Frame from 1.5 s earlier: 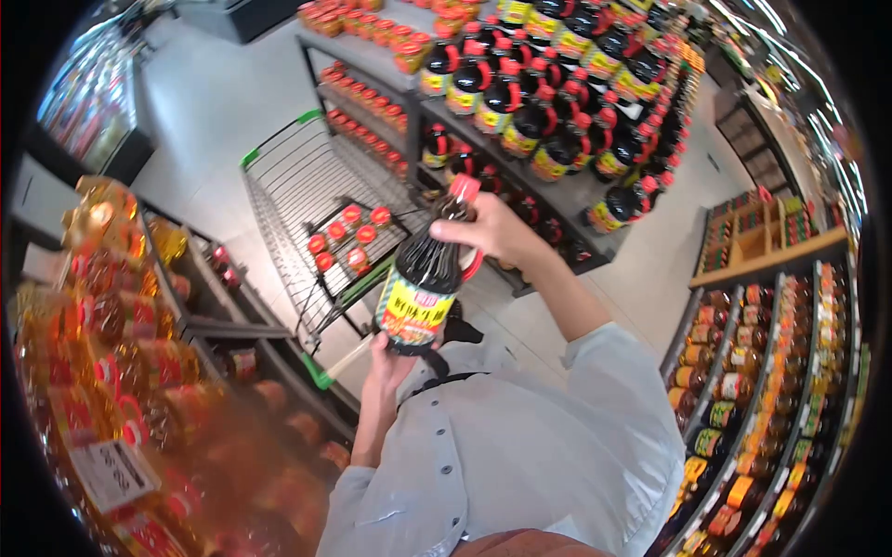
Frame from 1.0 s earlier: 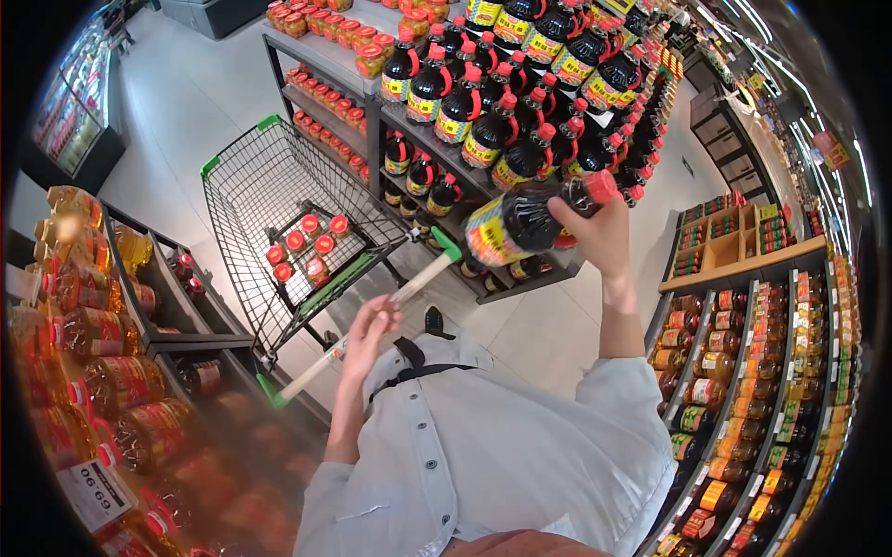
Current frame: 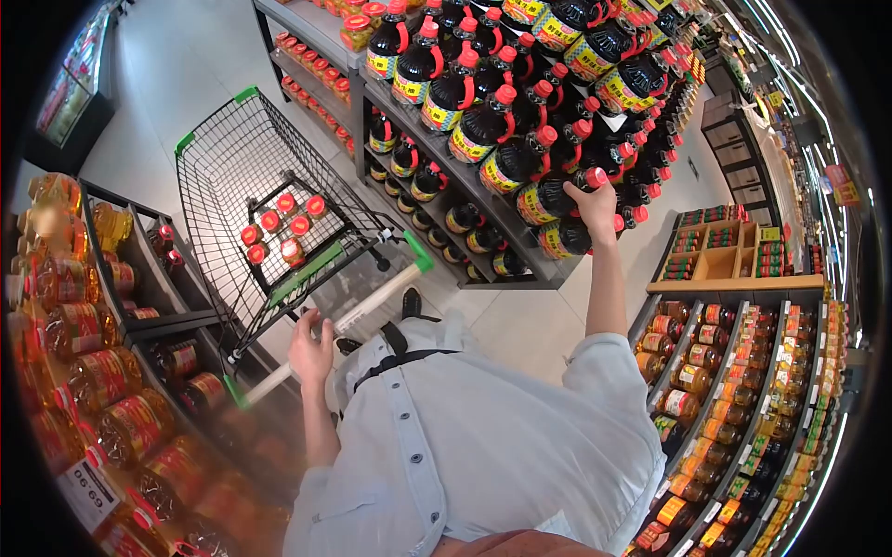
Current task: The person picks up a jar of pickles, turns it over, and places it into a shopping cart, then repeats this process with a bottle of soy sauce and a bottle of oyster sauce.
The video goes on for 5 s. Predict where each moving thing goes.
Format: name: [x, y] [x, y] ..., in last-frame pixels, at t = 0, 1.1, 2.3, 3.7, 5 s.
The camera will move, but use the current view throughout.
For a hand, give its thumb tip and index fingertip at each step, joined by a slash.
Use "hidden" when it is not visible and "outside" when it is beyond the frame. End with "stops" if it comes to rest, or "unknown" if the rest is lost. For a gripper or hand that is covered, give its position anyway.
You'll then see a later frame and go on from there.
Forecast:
wire shopping cart with green trim: [272, 216] [254, 236] [328, 267] [472, 407] [561, 447]
left hand: [326, 321]/[315, 312] [280, 345]/[254, 330] [333, 392]/[306, 381] [506, 473]/[484, 476] [606, 451]/[592, 461]
right hand: [567, 184]/[580, 178] [367, 280]/[373, 251] [417, 350]/[410, 310] [556, 420]/[550, 401] [622, 397]/[612, 393]

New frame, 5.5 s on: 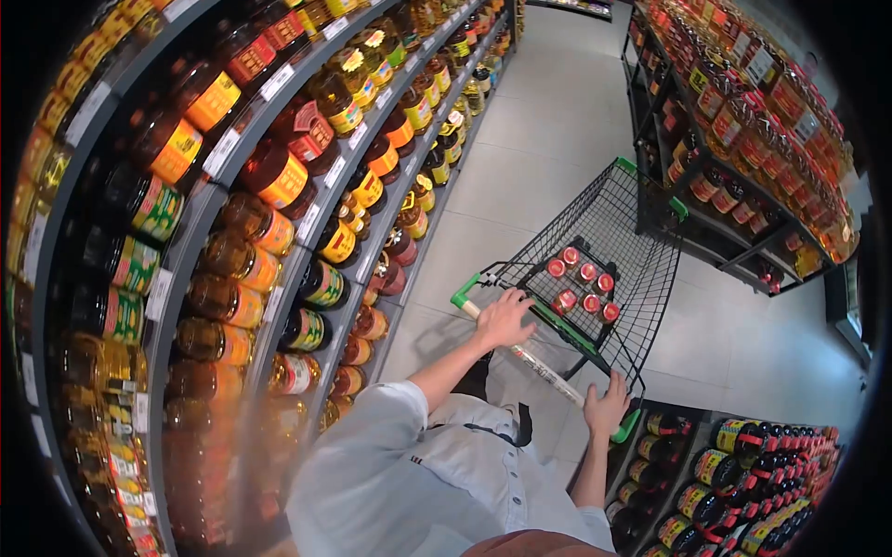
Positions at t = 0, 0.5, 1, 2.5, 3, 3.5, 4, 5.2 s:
wire shopping cart with green trim: [592, 278] [517, 337] [412, 409] outside outside outside outside outside
left hand: [532, 326]/[531, 302] [484, 374]/[475, 351] [425, 428]/[414, 406] [345, 555]/[333, 538] outside outside outside outside
right hand: [594, 388]/[615, 372] [568, 404]/[586, 382] [523, 444]/[538, 423] outside outside outside outside outside

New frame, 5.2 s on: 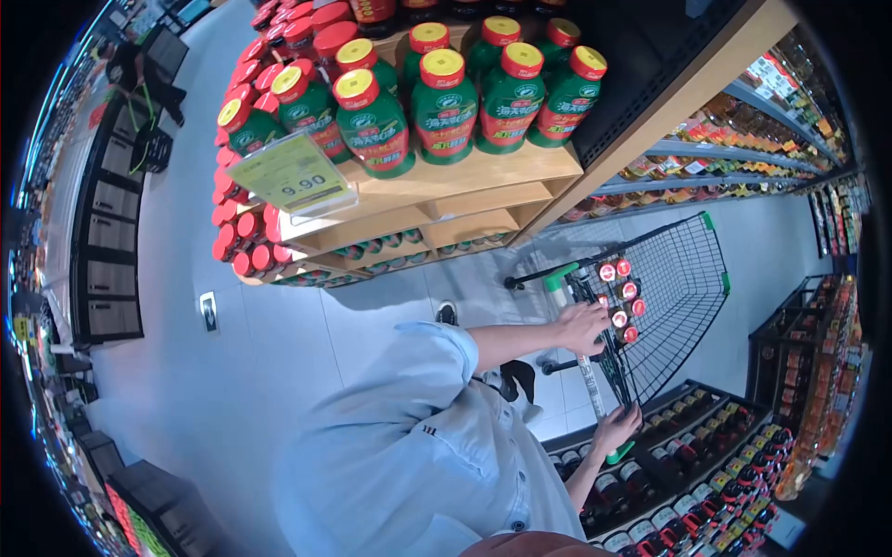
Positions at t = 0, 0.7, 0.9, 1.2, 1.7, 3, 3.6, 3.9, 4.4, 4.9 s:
green oyster sauce bottle: [567, 100] [567, 100] [567, 100] [581, 115] [611, 183] [594, 275] [618, 315] [614, 301] [571, 326] [654, 413]
left hand: [599, 347]/[602, 328] [607, 99]/[602, 48] [596, 99]/[590, 47] [606, 125]/[606, 70] [642, 174]/[629, 90] [617, 201]/[661, 242] [635, 245]/[636, 229] [647, 270]/[642, 229] [588, 345]/[598, 315] [637, 429]/[673, 395]
right hand: [624, 407]/[635, 404] [595, 379]/[586, 389] [598, 381]/[590, 387] [600, 381]/[593, 388] [612, 358]/[620, 348] [624, 335]/[572, 297] [648, 380]/[582, 353] [604, 368]/[588, 310] [542, 369]/[589, 351] [658, 430]/[692, 408]

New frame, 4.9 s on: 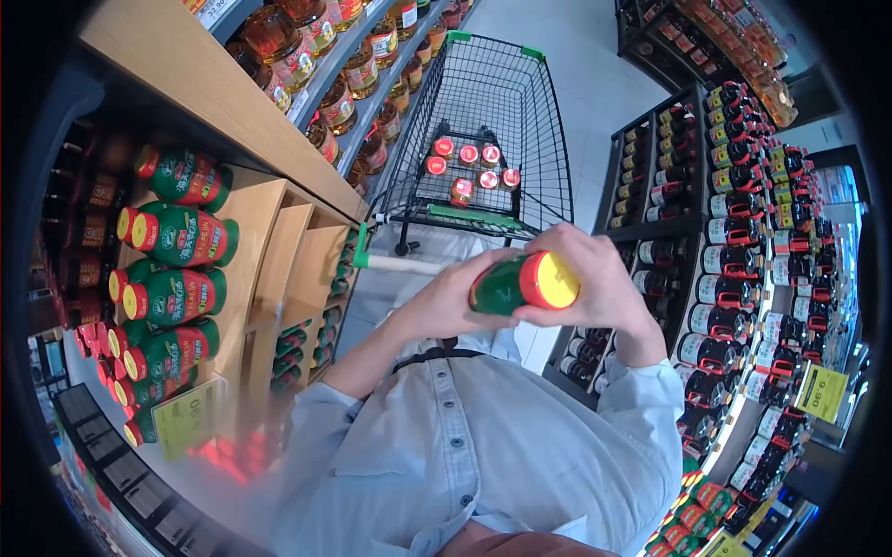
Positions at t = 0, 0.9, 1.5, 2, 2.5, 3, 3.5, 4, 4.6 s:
wire shopping cart with green trim: [485, 146] [495, 120] [489, 112] [487, 113] [488, 108] [494, 105] [478, 109] [448, 160] [444, 161]
green oyster sauce bottle: [519, 284] [509, 197] stops
left hand: [514, 321]/[517, 250] [442, 234]/[432, 232] [439, 237]/[433, 233] [438, 238]/[433, 234] [440, 233]/[435, 230] [443, 231]/[438, 227] [451, 224]/[443, 228] [393, 279]/[390, 272] [315, 356]/[314, 349]
right hand: [519, 315]/[535, 254] [511, 205]/[518, 191] [452, 199]/[473, 196] [450, 192]/[472, 194] [448, 174]/[471, 175] [444, 189]/[464, 191] [457, 189]/[459, 189] [364, 233]/[363, 217] [148, 258]/[151, 222]

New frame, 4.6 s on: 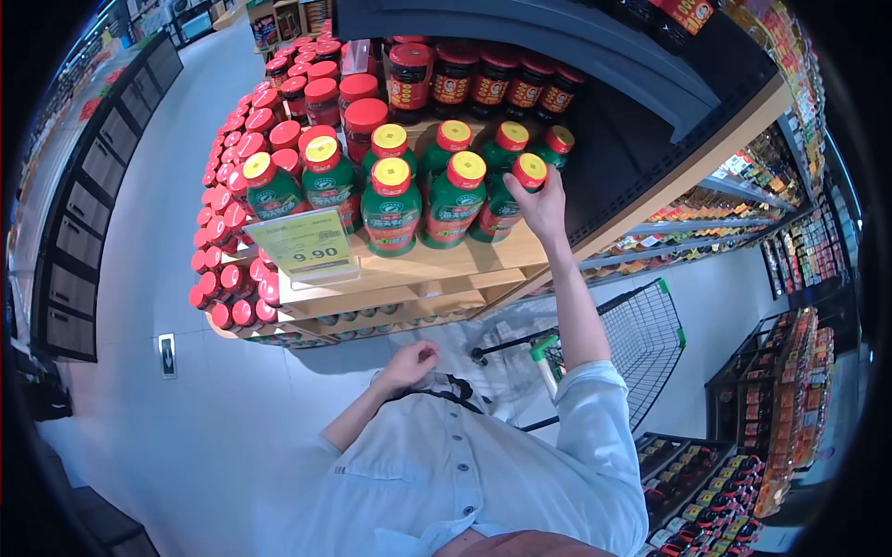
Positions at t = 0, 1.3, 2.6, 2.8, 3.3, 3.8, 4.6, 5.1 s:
green oyster sauce bottle: [506, 202] [569, 322] [638, 386] [609, 386] [579, 390] [573, 390] hidden hidden
left hand: [437, 357]/[435, 351] [524, 372]/[520, 315] [576, 393]/[575, 383] [581, 392]/[579, 386] [575, 390]/[576, 385] [581, 388]/[580, 383] [482, 378]/[482, 361] [447, 364]/[444, 349]
right hand: [507, 177]/[531, 170] [649, 311]/[629, 283] [646, 390]/[662, 386] [611, 389]/[627, 384] [580, 395]/[593, 386] [579, 396]/[582, 395] [504, 289]/[523, 266] [447, 189]/[479, 168]

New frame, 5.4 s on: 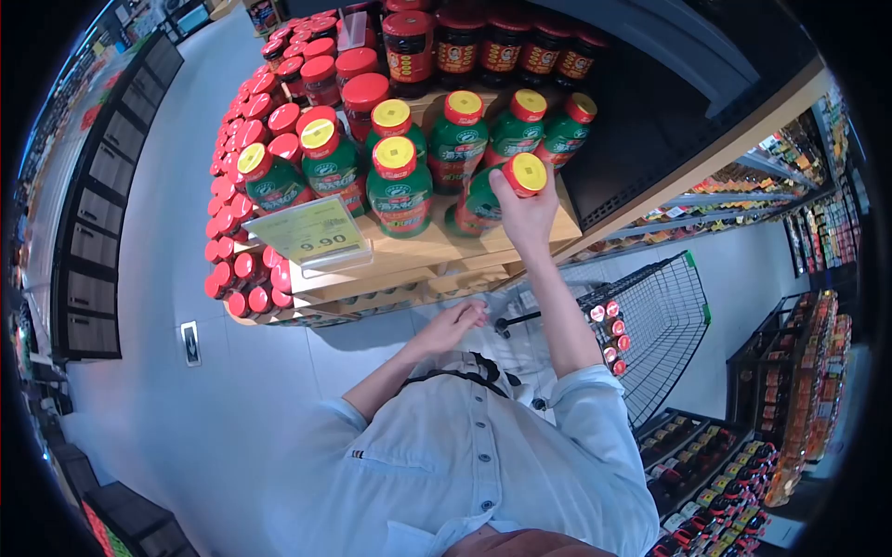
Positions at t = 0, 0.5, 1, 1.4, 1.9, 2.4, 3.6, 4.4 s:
wire shopping cart with green trim: [648, 331] [648, 331] [648, 331] [648, 331] [648, 331] [648, 331] [657, 338] [670, 327]
green oyster sauce bottle: [492, 196] [545, 292] [585, 318] [606, 315] [625, 331] [604, 342] [674, 350] [588, 325]
left hand: [477, 312]/[484, 307] [491, 296]/[540, 329] [545, 326]/[587, 363] [583, 380]/[565, 323] [583, 385]/[588, 345] [584, 364]/[573, 314] [605, 369]/[599, 362] [599, 359]/[600, 357]
right hand: [492, 172]/[518, 161] [607, 239]/[599, 235] [656, 270]/[639, 262] [681, 289]/[660, 273] [699, 334]/[685, 301] [649, 381]/[655, 336] [674, 349]/[691, 352] [581, 329]/[595, 323]

